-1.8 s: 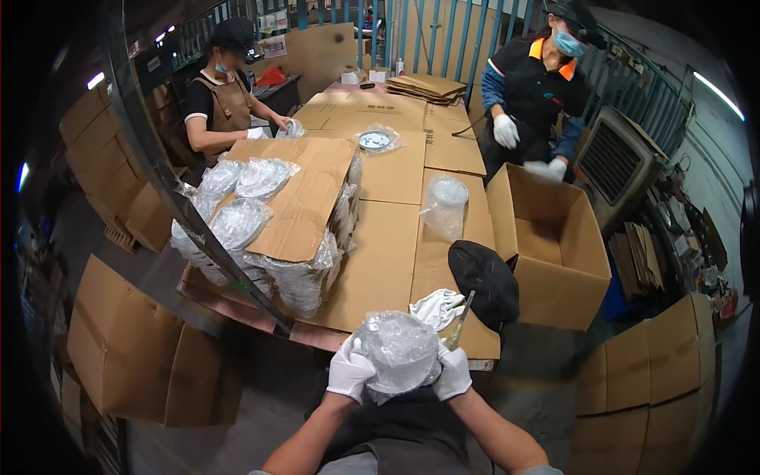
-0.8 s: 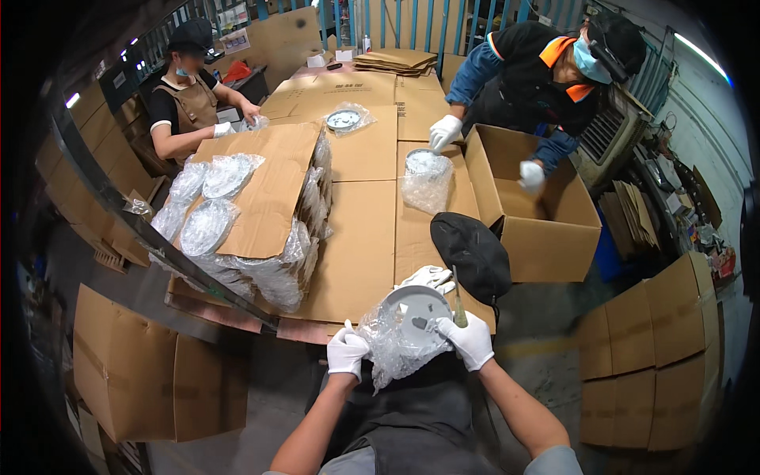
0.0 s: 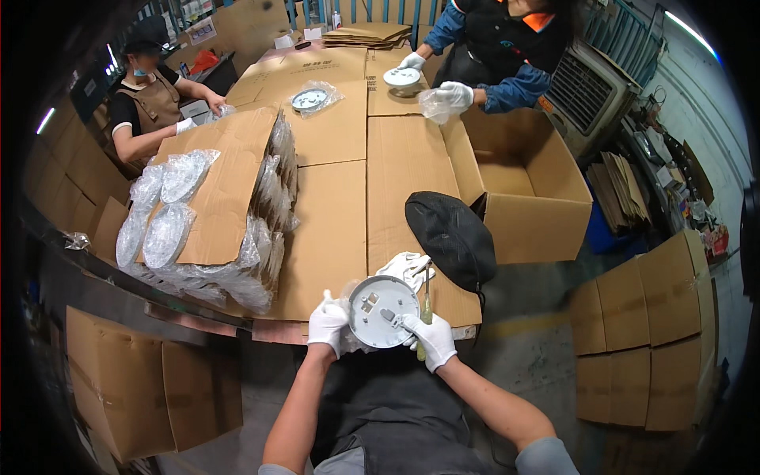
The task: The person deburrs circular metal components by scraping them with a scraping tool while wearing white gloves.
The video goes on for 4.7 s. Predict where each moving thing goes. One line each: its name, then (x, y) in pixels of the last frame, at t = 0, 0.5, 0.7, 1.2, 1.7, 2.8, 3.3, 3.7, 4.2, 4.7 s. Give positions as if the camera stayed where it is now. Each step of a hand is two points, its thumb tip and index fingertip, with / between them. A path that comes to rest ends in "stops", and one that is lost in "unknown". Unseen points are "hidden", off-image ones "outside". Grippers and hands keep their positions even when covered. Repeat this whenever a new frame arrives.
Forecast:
scraping tool with olive handle: (426, 311) (436, 315) (437, 312) (433, 311) (432, 314) (431, 320) (429, 323) (426, 324) (439, 329) (431, 324)
round grey metal component: (384, 312) (384, 304) (390, 302) (391, 299) (385, 296) (388, 297) (389, 297) (387, 289) (382, 301) (386, 308)
clear bubble wrap bag: (351, 325) (368, 341) (367, 339) (365, 330) (360, 325) (357, 321) (361, 328) (380, 332) (362, 317) (369, 319)
left hand: (340, 295)/(347, 296) (361, 292)/(366, 269) (373, 290)/(384, 268) (379, 286)/(388, 262) (373, 282)/(382, 261) (378, 277)/(391, 259) (329, 296)/(339, 288) (370, 315)/(364, 305) (347, 293)/(344, 277) (370, 288)/(367, 287)
right hand: (405, 318)/(402, 320) (445, 326)/(447, 302) (452, 320)/(446, 308) (449, 322)/(440, 310) (444, 325)/(439, 312) (443, 325)/(442, 317) (437, 336)/(437, 323) (435, 337)/(432, 324) (452, 344)/(451, 323) (443, 330)/(440, 320)

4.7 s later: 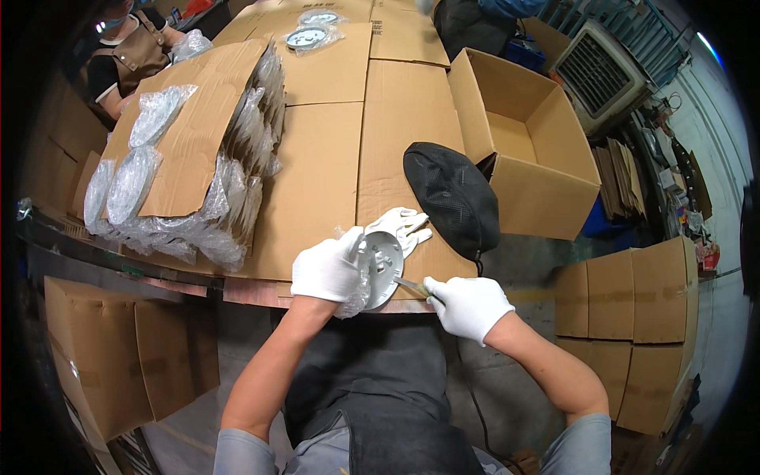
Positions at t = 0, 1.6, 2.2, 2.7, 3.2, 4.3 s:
scraping tool with olive handle: (424, 292) (417, 294) (410, 298) (424, 291) (411, 288) (409, 289)
round grey metal component: (375, 271) (369, 265) (366, 257) (366, 271) (369, 269) (362, 265)
clear bubble wrap bag: (355, 283) (345, 270) (368, 298) (343, 284) (351, 280) (339, 272)
left hand: (358, 246)/(355, 245) (345, 240)/(350, 226) (343, 281)/(319, 250) (347, 261)/(351, 235) (352, 253)/(357, 236) (340, 242)/(342, 229)
right hand: (437, 301)/(434, 289) (432, 305)/(427, 291) (421, 313)/(421, 297) (436, 302)/(437, 285) (426, 296)/(428, 285) (421, 303)/(419, 286)

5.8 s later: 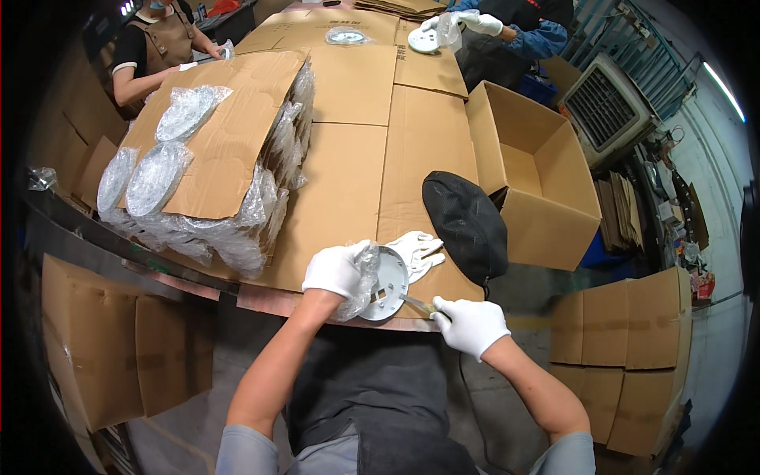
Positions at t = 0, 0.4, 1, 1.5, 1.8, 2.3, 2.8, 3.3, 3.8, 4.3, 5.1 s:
clear bubble wrap bag: (359, 285) (355, 285) (341, 288) (361, 311) (347, 301) (353, 290) (343, 281) (353, 280) (348, 279) (355, 276) (364, 283)
left hand: (365, 262)/(370, 248) (358, 262)/(367, 249) (341, 260)/(341, 252) (350, 288)/(339, 260) (350, 273)/(358, 254) (360, 262)/(367, 251) (353, 258)/(358, 249) (365, 256)/(366, 250) (360, 256)/(363, 247) (367, 253)/(366, 248) (373, 258)/(371, 253)
right hand: (438, 314)/(441, 308) (437, 314)/(442, 309) (421, 320)/(421, 303) (428, 327)/(429, 307) (439, 316)/(436, 299) (430, 306)/(430, 299) (432, 308)/(432, 296) (437, 303)/(440, 291) (433, 307)/(438, 301) (434, 307)/(433, 296) (434, 303)/(443, 302)

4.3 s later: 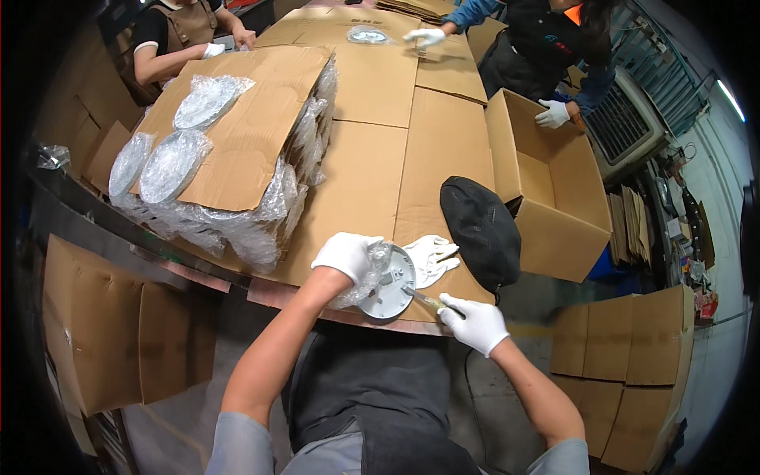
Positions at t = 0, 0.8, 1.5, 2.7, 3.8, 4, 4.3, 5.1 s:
scraping tool with olive handle: (431, 302) (431, 299) (432, 303) (447, 280) (444, 275) (475, 262) (478, 123) (454, 118)
round grey metal component: (386, 281) (390, 281) (384, 281) (434, 133) (444, 111) (444, 111) (444, 111) (432, 117)
clear bubble wrap bag: (366, 275) (375, 280) (367, 271) (478, 143) (484, 146) (470, 136) (459, 117) (458, 110)
left hand: (379, 254)/(378, 248) (386, 259)/(384, 254) (378, 256)/(377, 251) (415, 125)/(407, 121) (446, 166)/(444, 149) (435, 162)/(435, 150) (439, 162)/(432, 152) (440, 167)/(428, 156)
right hand: (443, 311)/(443, 299) (444, 306)/(453, 305) (444, 310)/(444, 301) (448, 293)/(454, 278) (446, 288)/(453, 274) (463, 272)/(473, 265) (463, 137)/(468, 146) (442, 133)/(444, 135)

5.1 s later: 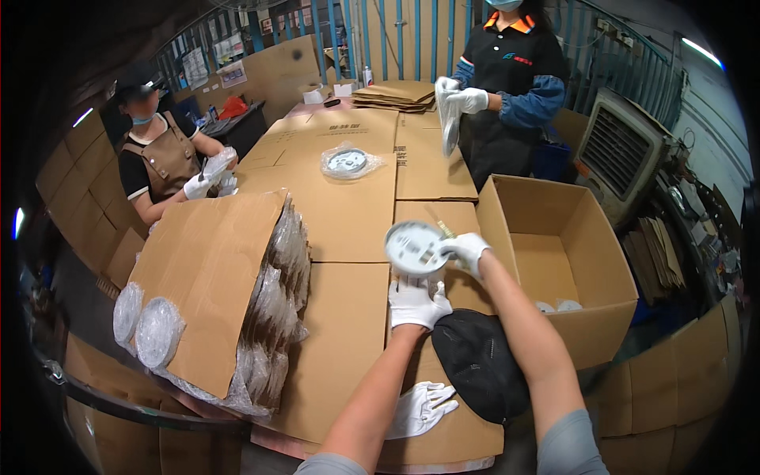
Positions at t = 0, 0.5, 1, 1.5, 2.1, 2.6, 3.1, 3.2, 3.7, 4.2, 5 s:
scraping tool with olive handle: (446, 230) (463, 193) (489, 201) (498, 390) (431, 442) (409, 437) (452, 442) (467, 448) outside outside (449, 456)
round grey metal component: (416, 247) (428, 194) (461, 119) stops
clear bubble wrap bag: (416, 272) (436, 222) (446, 258) (446, 258) (446, 258) (446, 258) hidden hidden hidden hidden hidden
round grey metal component: (158, 332) (158, 332) (158, 332) (158, 332) (187, 334) (266, 446) outside outside (368, 461) outside (349, 471)
clear bubble wrap bag: (159, 331) (159, 331) (159, 331) (159, 331) (189, 333) (264, 444) outside outside (374, 460) outside (366, 464)
left hand: (437, 293)/(424, 280) (438, 294)/(423, 266) (443, 293)/(428, 268) (413, 324)/(405, 301) (235, 329)/(224, 311) (286, 453)/(284, 456) (346, 463)/(349, 453) (357, 460)/(362, 460) outside/(315, 429) (358, 473)/(359, 455) (334, 465)/(303, 436)
right hand: (436, 252)/(439, 253) (445, 206)/(446, 203) (474, 217)/(482, 219) (477, 408)/(479, 395) (411, 459)/(413, 446) (392, 451)/(384, 435) (421, 456)/(427, 454) (426, 464)/(428, 463) outside outside (414, 465)/(429, 436)

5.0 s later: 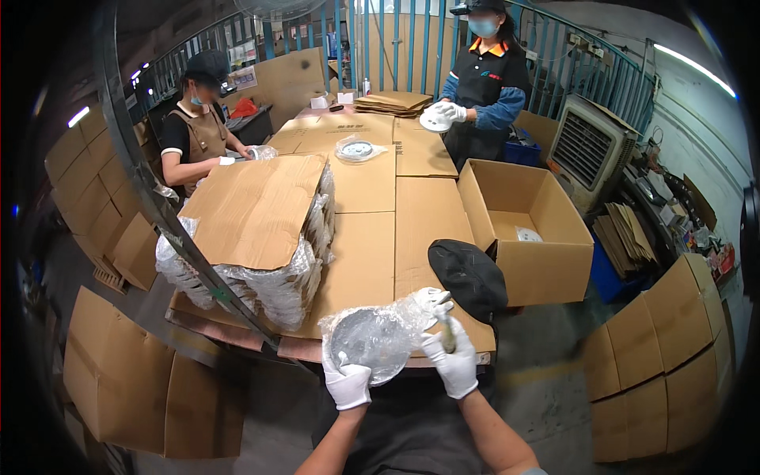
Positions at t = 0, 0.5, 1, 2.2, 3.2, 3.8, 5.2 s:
round grey metal component: (368, 346) (383, 345) (398, 328) (395, 363) (408, 342) (415, 326) (419, 321)
clear bubble wrap bag: (382, 336) (381, 334) (400, 334) (390, 415) (376, 367) (396, 317) (401, 313)
left hand: (350, 367)/(324, 336) (322, 362)/(309, 344) (406, 385)/(399, 386) (377, 376)/(378, 375) (378, 338)/(378, 316) (389, 326)/(401, 298) (394, 321)/(403, 295)
right hand: (420, 341)/(429, 318) (410, 344)/(418, 335) (422, 331)/(425, 320) (417, 347)/(422, 341) (431, 338)/(431, 337) (467, 348)/(465, 338) (462, 342)/(467, 340)

